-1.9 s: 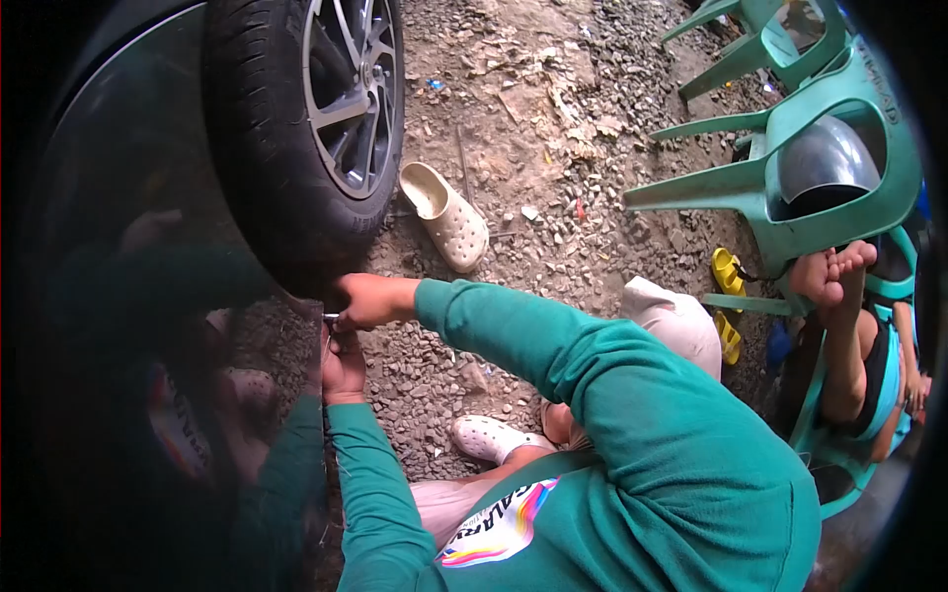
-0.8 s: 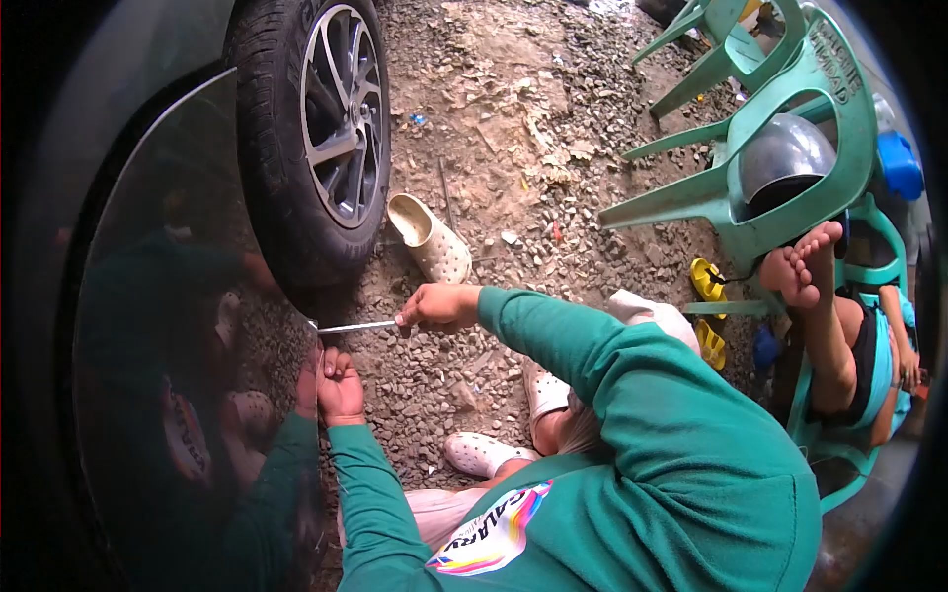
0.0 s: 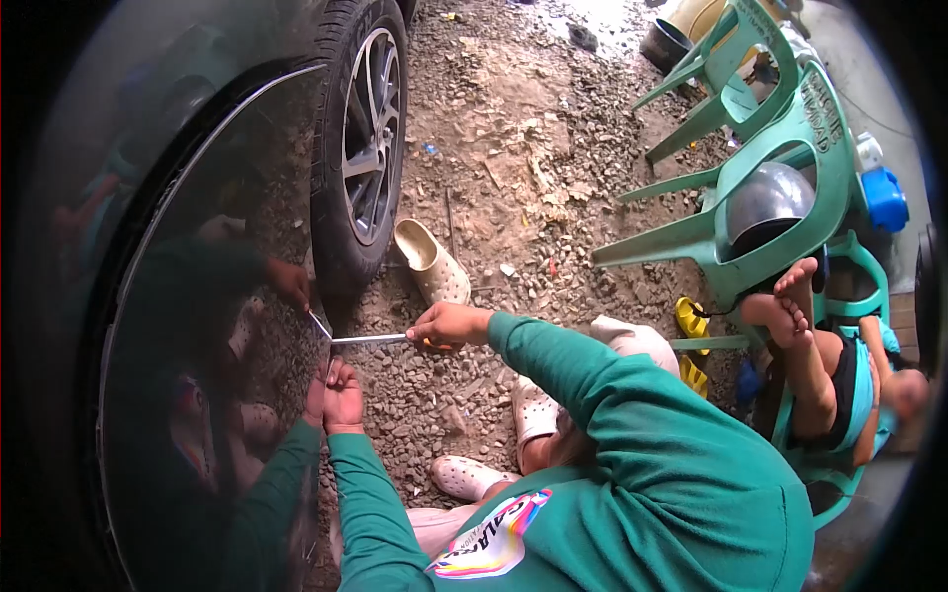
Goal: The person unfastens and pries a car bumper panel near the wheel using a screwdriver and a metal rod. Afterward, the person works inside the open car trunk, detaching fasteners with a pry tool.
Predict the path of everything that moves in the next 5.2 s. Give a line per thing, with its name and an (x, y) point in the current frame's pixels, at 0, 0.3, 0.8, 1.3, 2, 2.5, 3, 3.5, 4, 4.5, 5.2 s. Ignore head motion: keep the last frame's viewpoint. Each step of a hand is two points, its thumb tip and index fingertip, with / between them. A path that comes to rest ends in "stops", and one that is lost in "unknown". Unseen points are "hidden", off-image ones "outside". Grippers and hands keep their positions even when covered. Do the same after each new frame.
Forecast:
silver metal rod tool: (379, 339) (382, 323) (374, 321) (372, 319) (371, 324) (367, 314) (366, 320) (366, 314) (371, 325) (341, 362) (372, 344)
left hand: (322, 365)/(319, 376) (316, 357)/(318, 351) (320, 356)/(317, 371) (318, 356)/(316, 373) (320, 360)/(316, 374) (320, 361)/(316, 374) (318, 361)/(314, 372) (316, 359)/(315, 370) (331, 345)/(336, 330) (327, 365)/(337, 362) (323, 354)/(321, 359)
right hand: (410, 335)/(420, 348) (411, 318)/(421, 327) (402, 312)/(412, 319) (401, 314)/(412, 321) (396, 320)/(409, 328) (392, 309)/(413, 309) (389, 314)/(406, 316) (392, 308)/(409, 306) (398, 323)/(419, 328) (348, 364)/(364, 357) (390, 346)/(403, 356)

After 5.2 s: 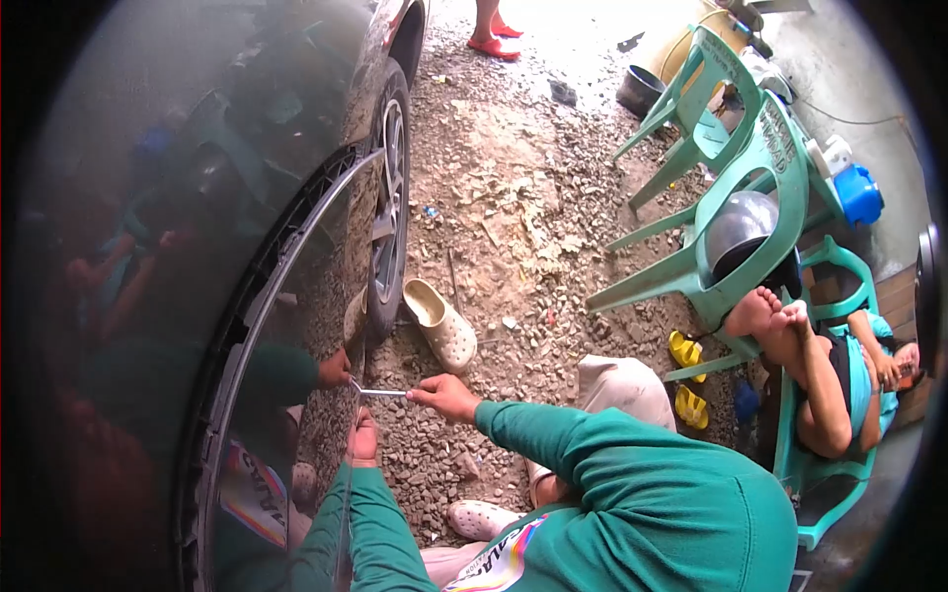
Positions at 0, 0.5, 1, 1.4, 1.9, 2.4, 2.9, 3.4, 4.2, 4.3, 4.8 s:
silver metal rod tool: (393, 394) (395, 392) (394, 397) (394, 402) (396, 393) (394, 402) (390, 410) stops
right hand: (410, 394)/(421, 403) (417, 390)/(429, 398) (414, 394)/(428, 404) (415, 406)/(421, 417) (415, 395)/(422, 404) (414, 405)/(421, 415) (409, 412)/(418, 424) (405, 424)/(415, 437) (407, 418)/(420, 427) stops

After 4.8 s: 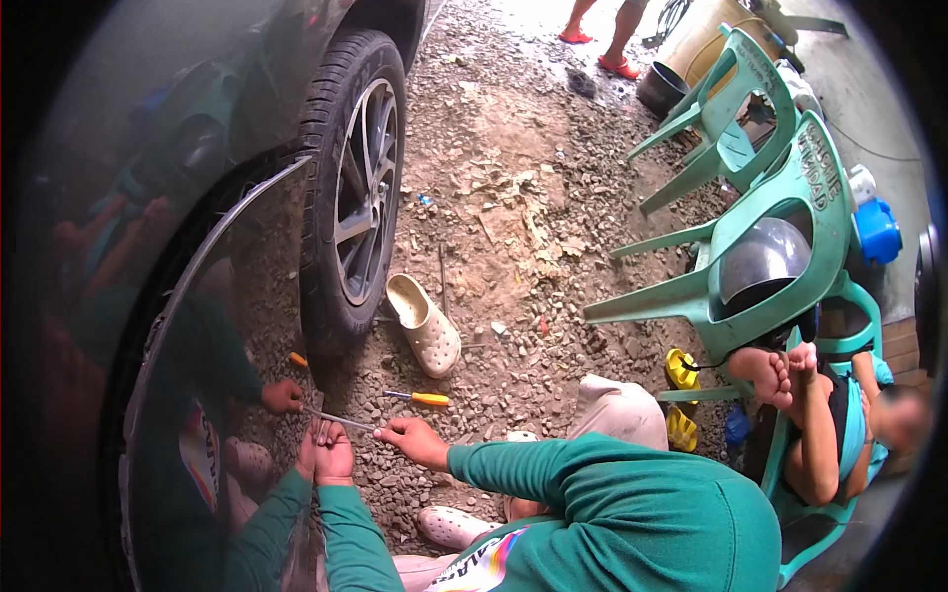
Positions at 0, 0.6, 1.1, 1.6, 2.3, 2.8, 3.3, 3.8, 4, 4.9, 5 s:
silver metal rod tool: (358, 425) (359, 425) (358, 426) (360, 428) (356, 430) (351, 439) (348, 446) (351, 430) (357, 423) (362, 388) (360, 390)
right hand: (377, 433)/(384, 440) (375, 431)/(383, 441) (376, 432)/(386, 442) (376, 436)/(384, 443) (373, 439)/(380, 445) (366, 447)/(374, 461) (363, 455)/(371, 476) (362, 435)/(375, 452) (377, 431)/(388, 444) (386, 384)/(402, 389) (380, 389)/(396, 393)

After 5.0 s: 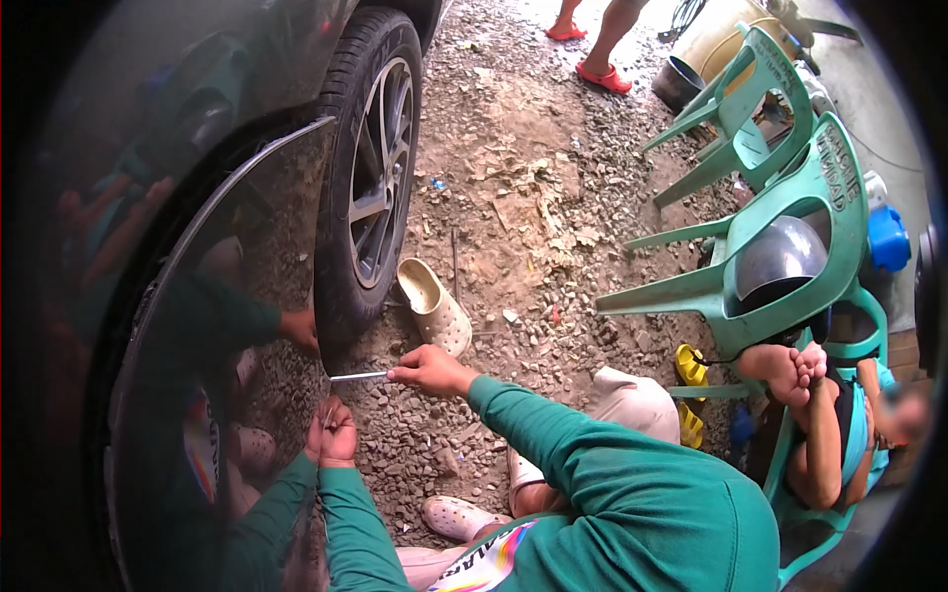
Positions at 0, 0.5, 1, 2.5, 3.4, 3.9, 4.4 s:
silver metal rod tool: (369, 376) (367, 391) (361, 405) (354, 436) (363, 414) (363, 413) (341, 437)
left hand: (318, 400)/(315, 414) (314, 406)/(319, 411) (314, 407)/(314, 424) (313, 407)/(316, 417) (314, 401)/(314, 417) (315, 399)/(316, 416) (326, 386)/(326, 398)
right hand: (390, 375)/(406, 380) (383, 393)/(403, 401) (378, 410)/(396, 423) (367, 446)/(381, 476) (378, 422)/(409, 444) (378, 426)/(399, 440) (346, 450)/(356, 470)

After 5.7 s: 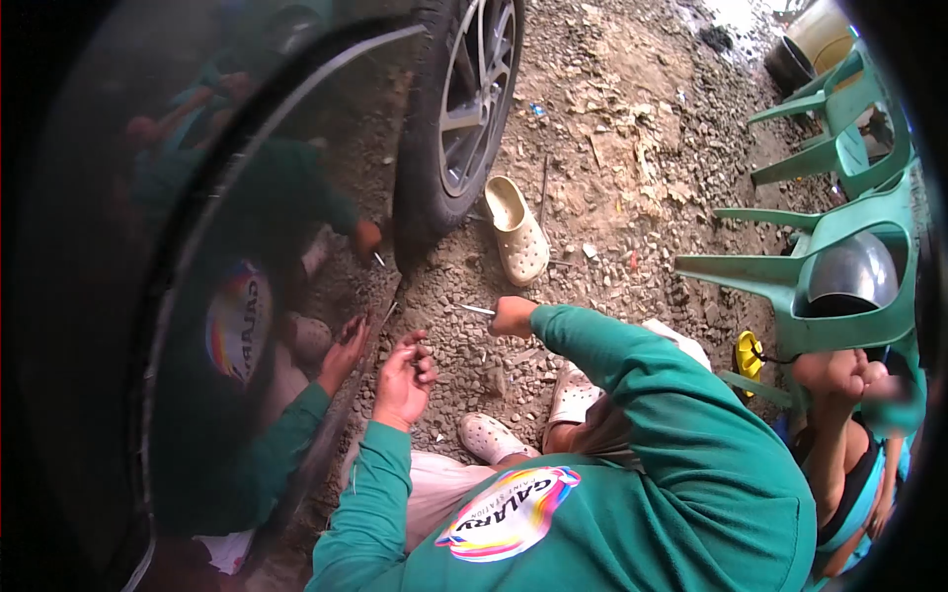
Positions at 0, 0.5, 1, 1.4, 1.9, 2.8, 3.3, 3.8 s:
silver metal rod tool: (481, 311) (529, 358) (782, 486) outside hidden hidden hidden hidden
yellow-handled screwdriver: hidden (558, 419) (783, 536) hidden hidden hidden hidden hidden
left hand: (410, 349)/(416, 334) (420, 509)/(436, 483) unknown
right hand: (495, 331)/(504, 329) (513, 390)/(520, 390) (746, 542)/(744, 537) outside unknown

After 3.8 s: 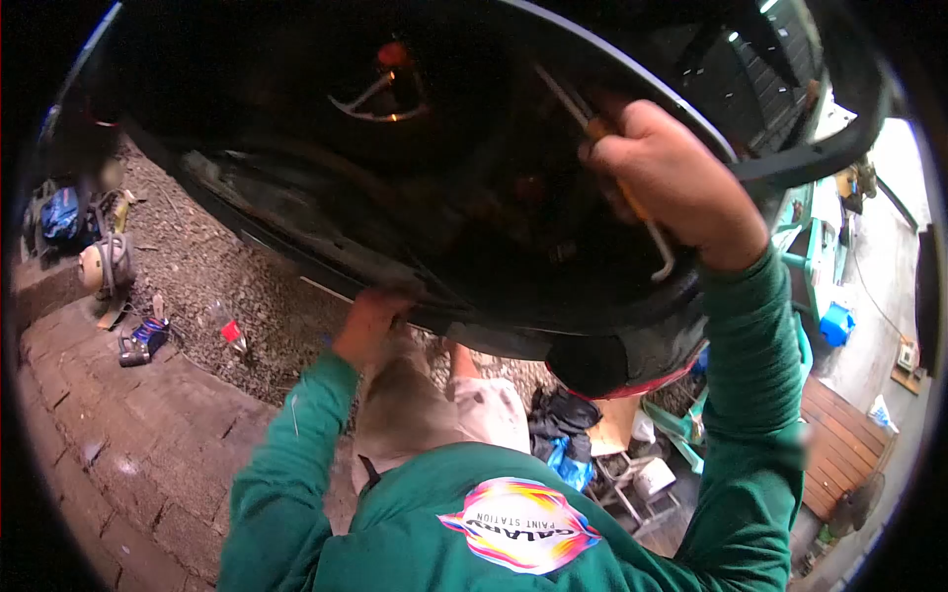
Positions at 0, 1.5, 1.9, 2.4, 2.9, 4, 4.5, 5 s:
silver metal rod tool: (595, 130) (567, 108) (571, 111) (572, 114) (568, 112) (571, 121) stops
yellow-handled screwdriver: (622, 181) (596, 125) (599, 129) (596, 130) (594, 129) (593, 135) (582, 111) (591, 129)
left hand: (410, 316)/(418, 299) (568, 203)/(565, 203) (546, 220)/(536, 216) (511, 224)/(507, 225) (522, 232)/(519, 232) (487, 328)/(484, 334) (522, 348)/(520, 340) (513, 339)/(505, 338)
right hand: (589, 165)/(589, 154) (602, 140)/(584, 98) (606, 144)/(587, 101) (605, 145)/(586, 101) (603, 146)/(582, 101) (603, 154)/(584, 113) (603, 148)/(582, 104) (603, 151)/(583, 105)

